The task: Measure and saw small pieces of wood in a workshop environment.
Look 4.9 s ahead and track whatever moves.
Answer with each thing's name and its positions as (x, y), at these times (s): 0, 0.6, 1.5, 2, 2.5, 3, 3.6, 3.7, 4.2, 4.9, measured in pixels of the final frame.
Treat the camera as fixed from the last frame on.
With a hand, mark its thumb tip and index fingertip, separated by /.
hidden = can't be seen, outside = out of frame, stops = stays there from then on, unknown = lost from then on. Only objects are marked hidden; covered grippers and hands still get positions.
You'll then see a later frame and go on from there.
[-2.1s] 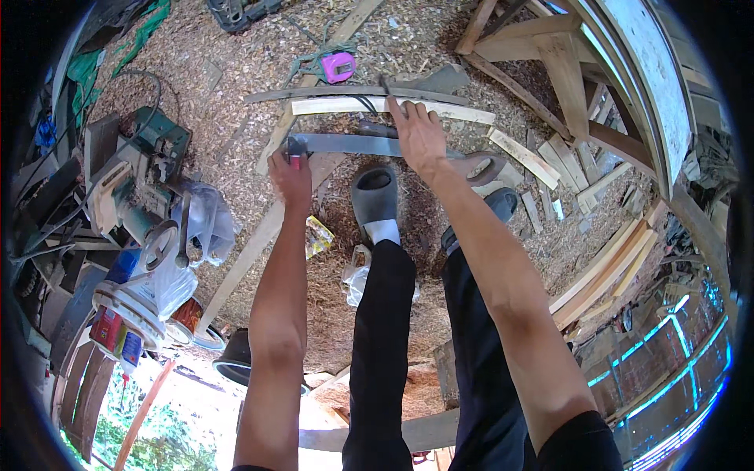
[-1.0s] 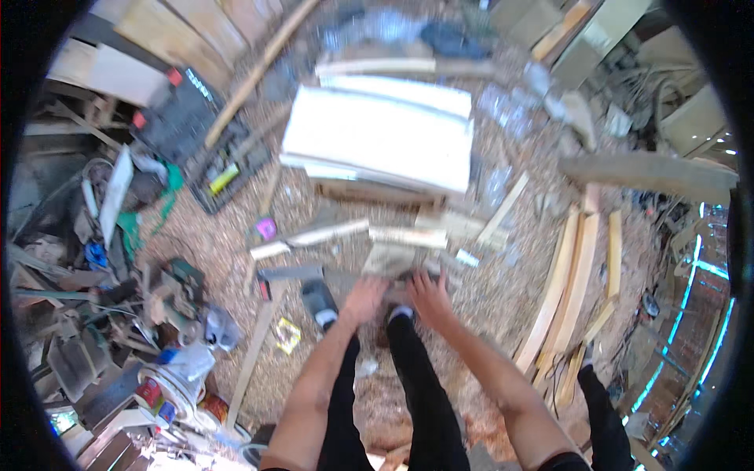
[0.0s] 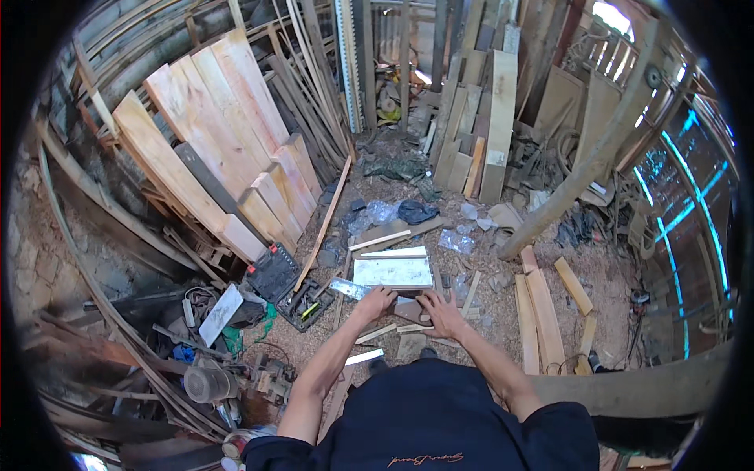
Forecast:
hand saw with wooden handle: (383, 300) (410, 319) (454, 283) (441, 279) (442, 279) (443, 276) (442, 277) (441, 276) (445, 277) (447, 280)
thin wooden strip: (406, 287) (406, 287) (406, 287) (391, 288) (392, 289) (395, 289) (396, 289) (395, 289) (397, 285) (411, 270)
left hand: (383, 307)/(394, 294) (399, 327)/(413, 314) (355, 298)/(353, 295) (349, 297)/(344, 291) (349, 295)/(347, 292) (350, 294)/(347, 293) (348, 293)/(346, 293) (348, 293)/(346, 293) (407, 294)/(409, 284) (422, 278)/(422, 270)
right hand: (425, 331)/(421, 298) (435, 346)/(441, 339) (444, 296)/(443, 299) (433, 293)/(436, 295) (434, 292)/(437, 294) (435, 291)/(437, 293) (433, 290)/(436, 293) (433, 290)/(435, 293) (444, 291)/(445, 296) (454, 301)/(449, 309)

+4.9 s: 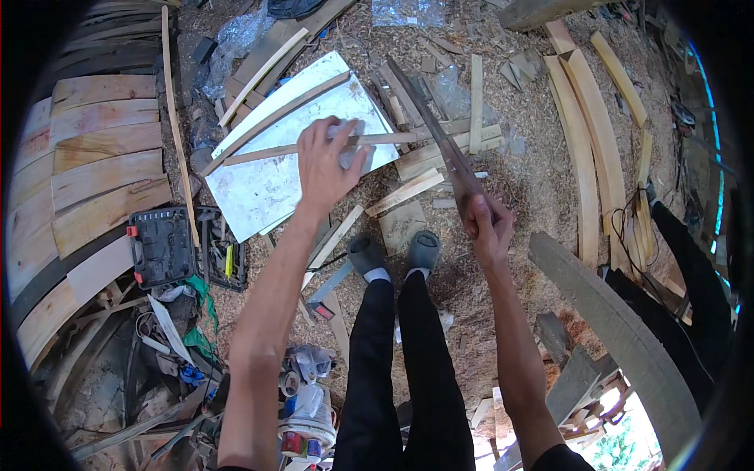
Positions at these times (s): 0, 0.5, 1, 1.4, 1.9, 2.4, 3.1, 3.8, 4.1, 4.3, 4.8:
hand saw with wooden handle: (442, 141) (445, 150) (436, 163) (442, 167) (440, 170) (434, 168) (453, 158) (439, 97) (451, 105) (457, 142) (445, 164)
thin wooden strip: (318, 145) (318, 147) (314, 146) (321, 142) (319, 140) (316, 136) (312, 130) (337, 123) (341, 123) (334, 122) (332, 120)
left hand: (363, 144)/(354, 122) (387, 138)/(306, 139) (393, 139)/(305, 140) (389, 138)/(303, 136) (391, 143)/(305, 134) unknown
right hand: (478, 195)/(468, 213) (477, 200)/(478, 215) (468, 209)/(468, 220) (473, 203)/(474, 223) (471, 213)/(472, 238) (466, 215)/(465, 233) (471, 207)/(470, 226) (425, 124)/(429, 123) (449, 141)/(453, 155) (479, 186)/(479, 208) (472, 208)/(478, 231)

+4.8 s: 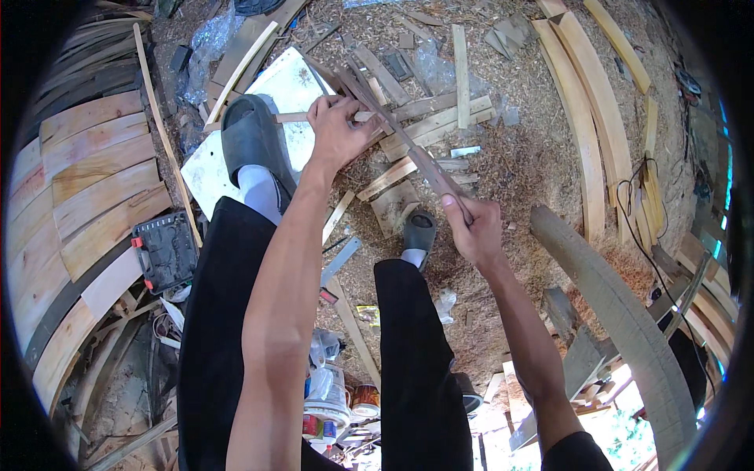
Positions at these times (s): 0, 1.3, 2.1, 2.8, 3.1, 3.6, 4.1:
hand saw with wooden handle: (415, 151) (419, 160) (397, 135) (421, 168) (395, 128) (399, 131) (410, 154)
right hand: (446, 196)/(456, 219) (449, 213)/(458, 233) (423, 182)/(429, 199) (451, 218)/(455, 234) (418, 171)/(426, 189) (419, 174)/(425, 195) (433, 201)/(440, 221)

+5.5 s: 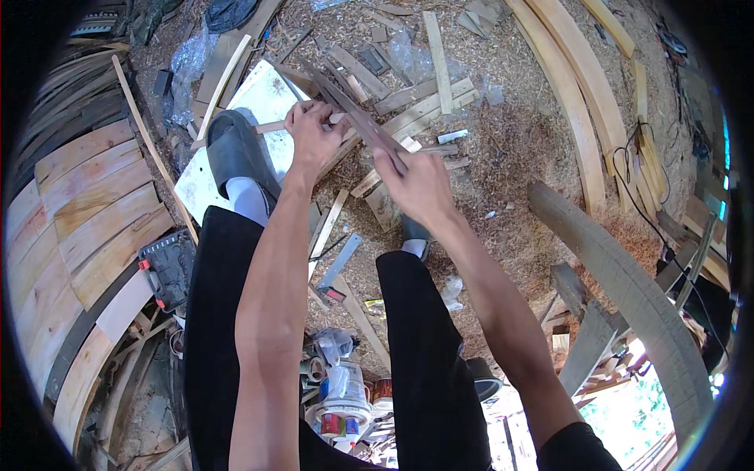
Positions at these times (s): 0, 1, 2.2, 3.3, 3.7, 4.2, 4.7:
hand saw with wooden handle: (359, 122) (398, 170) (412, 186) (386, 161) (360, 117) (399, 166) (413, 185)
right hand: (377, 154)/(392, 171) (430, 222)/(433, 233) (441, 235)/(444, 245) (416, 208)/(421, 216) (377, 153)/(393, 173) (427, 215)/(435, 230) (440, 233)/(443, 245)

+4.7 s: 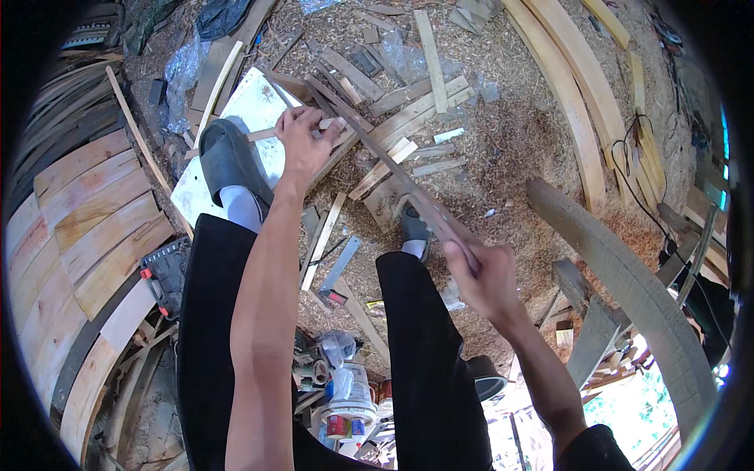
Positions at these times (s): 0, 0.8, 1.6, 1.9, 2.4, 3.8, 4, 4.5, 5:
hand saw with wooden handle: (410, 186) (400, 175) (343, 108) (391, 171) (351, 115) (355, 129) (392, 172) (358, 133) (367, 114)
right hand: (438, 235)/(443, 247) (428, 224)/(433, 237) (363, 142)/(377, 158) (428, 222)/(435, 237) (369, 144)/(385, 163) (375, 161)/(384, 179) (420, 219)/(430, 235) (379, 168)/(393, 185) (381, 147)/(390, 170)

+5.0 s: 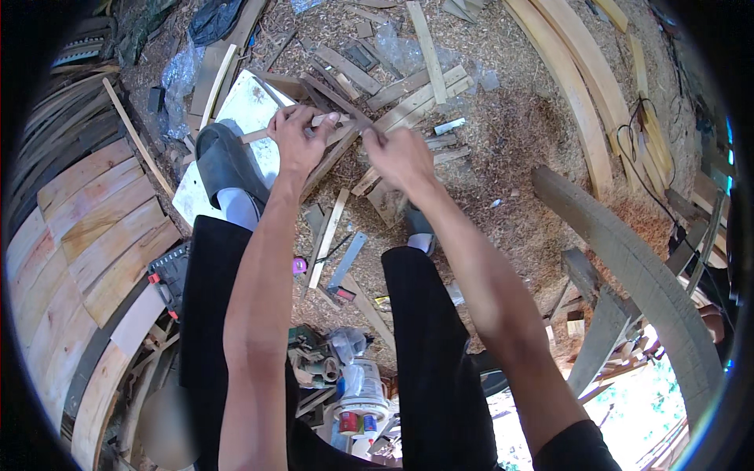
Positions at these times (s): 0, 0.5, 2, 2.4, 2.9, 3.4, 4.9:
hand saw with wooden handle: (350, 112) (340, 73) (331, 64) (318, 77) (300, 98) (309, 100) (400, 128)
thin wooden strip: (260, 134) (253, 137) (253, 137) (245, 182) (245, 202) stops
stained white board: (243, 155) (243, 155) (233, 164) (233, 165) (234, 165) (232, 166) (221, 170)
left hand: (330, 123)/(316, 122) (329, 121)/(315, 122) (191, 169)/(176, 153) (199, 226)/(190, 219) (212, 250)/(205, 243) (213, 249)/(209, 244) (324, 255)/(323, 256)
right hand: (366, 145)/(377, 168) (342, 125)/(348, 117) (352, 113)/(354, 106) (333, 127)/(336, 120) (316, 139)/(321, 131) (316, 136)/(337, 135) (425, 169)/(432, 161)

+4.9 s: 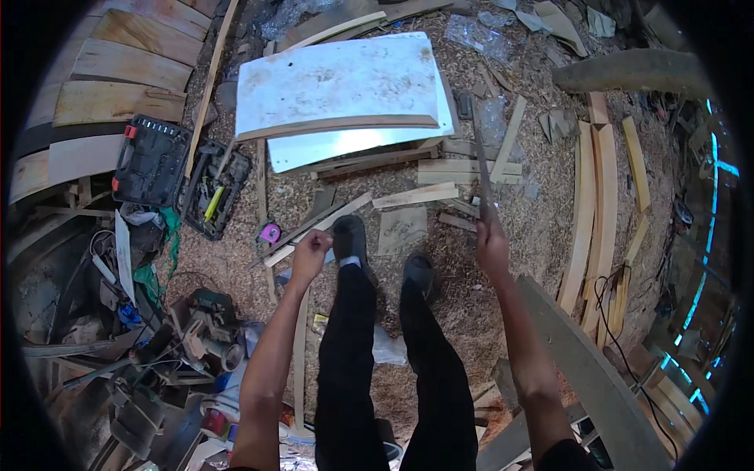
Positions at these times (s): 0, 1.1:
hand saw with wooden handle: (483, 177) (453, 142)
left hand: (328, 238)/(325, 239) (293, 205)/(292, 197)
right hand: (482, 220)/(486, 219) (433, 178)/(449, 167)

